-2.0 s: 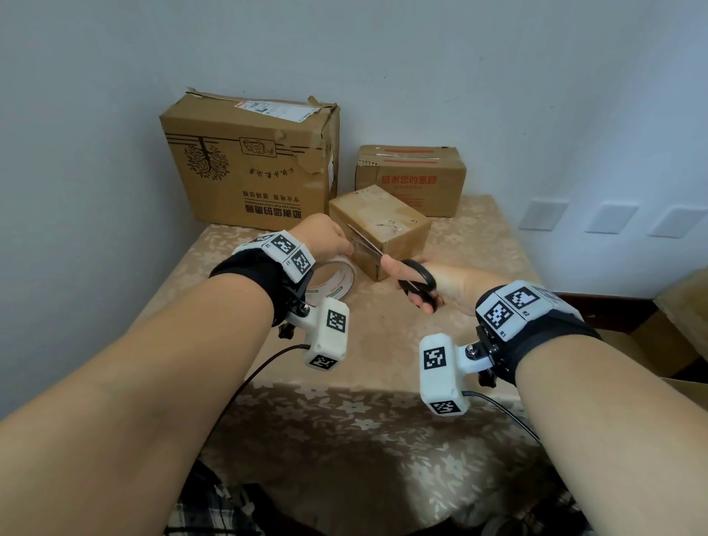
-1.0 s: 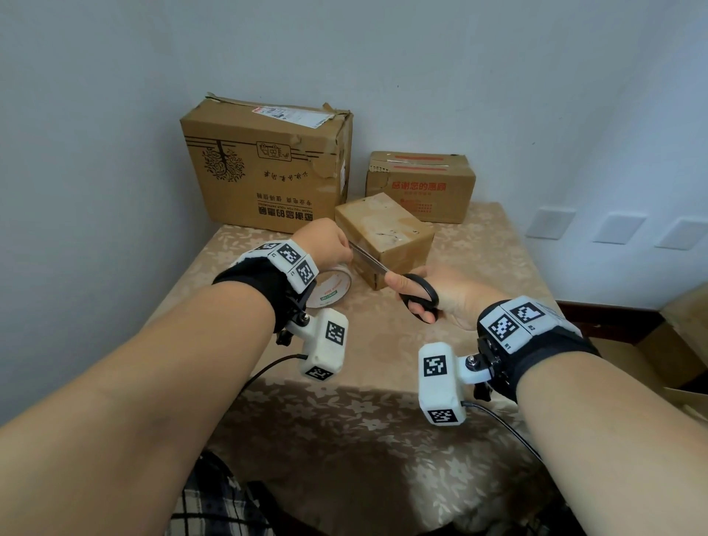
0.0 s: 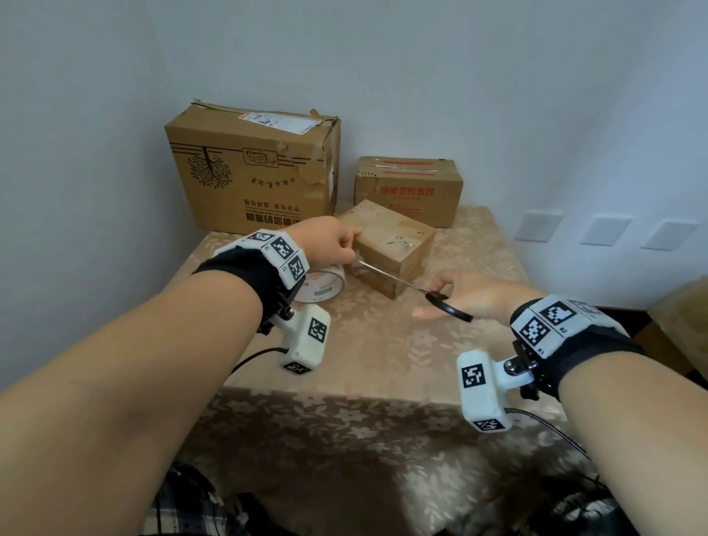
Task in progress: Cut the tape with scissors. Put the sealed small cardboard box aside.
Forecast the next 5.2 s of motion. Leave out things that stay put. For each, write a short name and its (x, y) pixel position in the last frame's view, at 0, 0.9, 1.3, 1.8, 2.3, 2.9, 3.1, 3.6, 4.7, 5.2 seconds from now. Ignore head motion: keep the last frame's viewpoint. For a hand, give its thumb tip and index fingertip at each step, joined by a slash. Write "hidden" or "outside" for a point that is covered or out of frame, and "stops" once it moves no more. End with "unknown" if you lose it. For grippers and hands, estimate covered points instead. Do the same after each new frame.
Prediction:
black-handled scissors: (418, 290) (401, 323) stops
roll of clear tape: (320, 282) (326, 288) (324, 289) (314, 261) (303, 270) (251, 270) (233, 270) stops
small plain cardboard box: (387, 245) (383, 243) (387, 234) (387, 234) (387, 234) (375, 243) (382, 241) (384, 243) (382, 245) (396, 230)
left hand: (351, 253)/(340, 258) (353, 252)/(344, 261) (345, 248)/(344, 254) (317, 259)/(315, 233) (308, 265)/(307, 246) (263, 276)/(271, 259) (326, 250)/(305, 234) (313, 249)/(316, 252) (365, 228)/(361, 211) (338, 190)/(348, 208)
right hand: (409, 311)/(425, 299) (388, 260)/(379, 223) (339, 249)/(341, 257) (324, 236)/(329, 259) (314, 253)/(306, 249) (355, 233)/(353, 208) (373, 260)/(388, 216) (390, 266)/(404, 222) (413, 257)/(412, 231) (438, 214)/(447, 207)

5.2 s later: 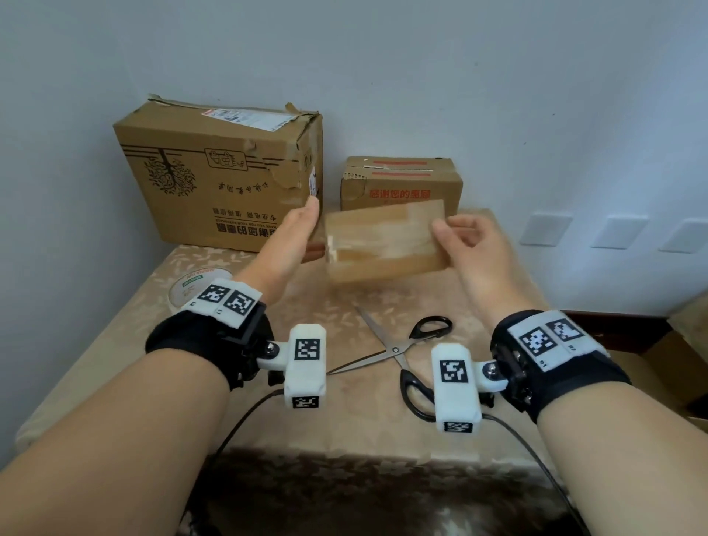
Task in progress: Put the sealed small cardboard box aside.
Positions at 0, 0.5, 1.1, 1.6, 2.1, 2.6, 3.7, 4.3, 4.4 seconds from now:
small plain cardboard box: (386, 241) (366, 230) (385, 229) (385, 234) (380, 230) (372, 225) (356, 260) (341, 257) (341, 258)
left hand: (316, 196)/(330, 216) (318, 195)/(328, 219) (332, 196)/(337, 181) (349, 204)/(353, 191) (297, 204)/(325, 219) (338, 192)/(333, 223) (337, 225)/(312, 239) (359, 237)/(326, 218) (348, 241)/(325, 217)
right hand: (435, 222)/(445, 212) (417, 204)/(417, 203) (439, 225)/(428, 234) (444, 238)/(439, 237) (424, 212)/(423, 216) (410, 199)/(418, 202) (376, 229)/(417, 218) (366, 263)/(369, 227) (377, 262)/(368, 232)

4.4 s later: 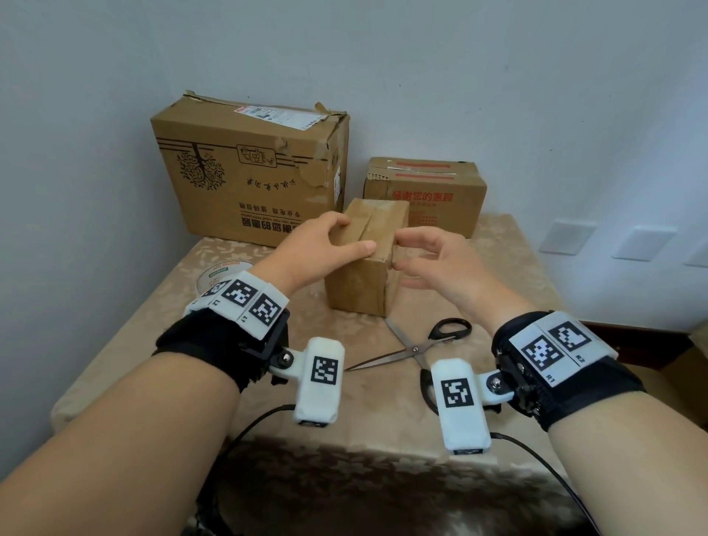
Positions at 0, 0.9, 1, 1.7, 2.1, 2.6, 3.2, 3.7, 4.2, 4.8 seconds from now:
roll of clear tape: (223, 277) (223, 277) (223, 277) (325, 217) (327, 236) (350, 248) (373, 205) (386, 208) (383, 217) (389, 209)
small plain cardboard box: (367, 256) (387, 268) (396, 269) stops
left hand: (374, 240)/(351, 216) (303, 236)/(286, 227) (284, 271)/(246, 251) (331, 217)/(333, 214) (351, 200)/(346, 149) (320, 173)/(320, 181) (330, 178)/(334, 191) (320, 226)/(321, 235) (326, 242)/(325, 249) (334, 225)/(340, 238)
right hand: (401, 262)/(393, 233) (382, 245)/(385, 224) (380, 242)/(375, 224) (339, 218)/(348, 188) (362, 191)/(356, 202) (354, 189)/(360, 198) (350, 156)/(392, 175) (356, 190)/(372, 190) (360, 200)/(362, 197) (362, 177)/(377, 164)

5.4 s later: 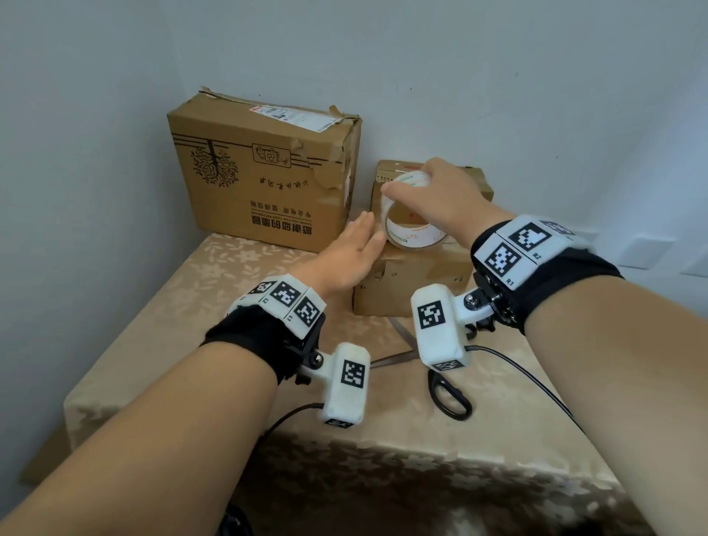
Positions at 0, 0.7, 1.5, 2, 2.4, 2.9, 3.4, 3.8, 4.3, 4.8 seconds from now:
roll of clear tape: (414, 211) (454, 212) (462, 212) (488, 225) (489, 218) (511, 271) (487, 275) (520, 225) (439, 173) (412, 174)
small plain cardboard box: (410, 274) (410, 274) (410, 274) (410, 274) (410, 274) (410, 274) (410, 274) (433, 255) (410, 251) (397, 252)
left hand: (388, 230)/(372, 214) (400, 260)/(384, 237) (409, 264)/(399, 220) (421, 270)/(407, 230) (445, 281)/(431, 233) (438, 272)/(430, 226) (451, 292)/(474, 234) (479, 255)/(481, 204) (413, 233)/(401, 191) (404, 231)/(389, 198)
right hand: (384, 184)/(409, 181) (432, 183)/(460, 173) (431, 194)/(454, 179) (455, 209)/(483, 181) (474, 184)/(501, 192) (486, 252)/(516, 241) (463, 255)/(491, 250) (522, 190)/(545, 200) (415, 144)/(460, 134) (391, 143)/(432, 136)

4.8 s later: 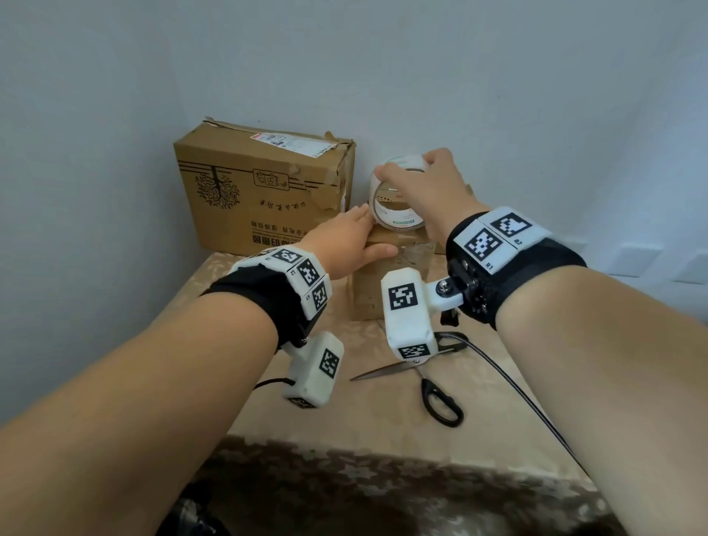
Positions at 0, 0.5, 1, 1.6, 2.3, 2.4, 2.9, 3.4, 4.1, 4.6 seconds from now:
roll of clear tape: (402, 195) (459, 206) (459, 234) (460, 244) (378, 211) (373, 215) (404, 219) (434, 210) (434, 212) (460, 199)
small plain cardboard box: (387, 266) (387, 266) (387, 266) (401, 279) (381, 281) (381, 285) (396, 277) stops
left hand: (396, 247)/(381, 217) (391, 251)/(374, 222) (392, 252)/(376, 222) (448, 273)/(423, 226) (397, 260)/(376, 225) (385, 269)/(356, 235) (380, 260)/(362, 223) (379, 271)/(361, 234) (407, 272)/(378, 227) (405, 275)/(371, 223)
right hand: (381, 167)/(419, 159) (434, 196)/(466, 164) (430, 224)/(466, 199) (454, 212)/(468, 213) (348, 201)/(386, 172) (349, 216)/(381, 179) (381, 206)/(426, 174) (405, 214)/(437, 173) (408, 212)/(456, 186) (435, 217)/(479, 172)

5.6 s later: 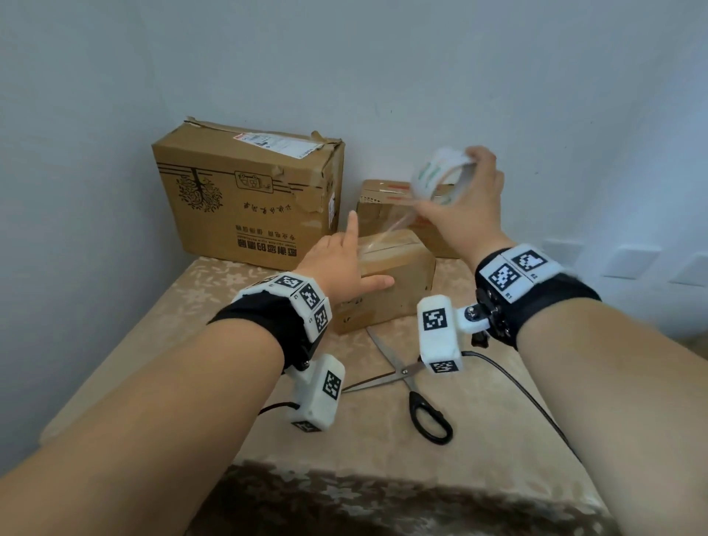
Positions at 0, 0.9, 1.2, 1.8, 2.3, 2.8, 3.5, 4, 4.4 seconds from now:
black-handled scissors: (404, 372) (404, 372) (404, 372) (404, 372) (404, 372) (404, 372) (404, 372) (408, 360) (417, 359)
roll of clear tape: (445, 182) (452, 252) (457, 257) (415, 185) (418, 189) (405, 179) (388, 178) (397, 183) (402, 186)
small plain cardboard box: (384, 281) (384, 281) (384, 281) (394, 265) (381, 277) stops
left hand: (393, 280)/(355, 212) (411, 284)/(392, 233) (437, 285)/(429, 228) (403, 275)/(354, 210) (393, 256)/(374, 196) (383, 257)/(371, 207) (372, 216)/(365, 220) (373, 228)/(377, 223) (380, 215)/(370, 225)
right hand: (413, 199)/(463, 151) (442, 236)/(471, 243) (452, 231)/(483, 250) (383, 186)/(412, 141) (390, 175)/(414, 145) (377, 199)/(416, 143) (416, 287)/(439, 279) (440, 381)/(432, 332) (451, 363)/(445, 344)

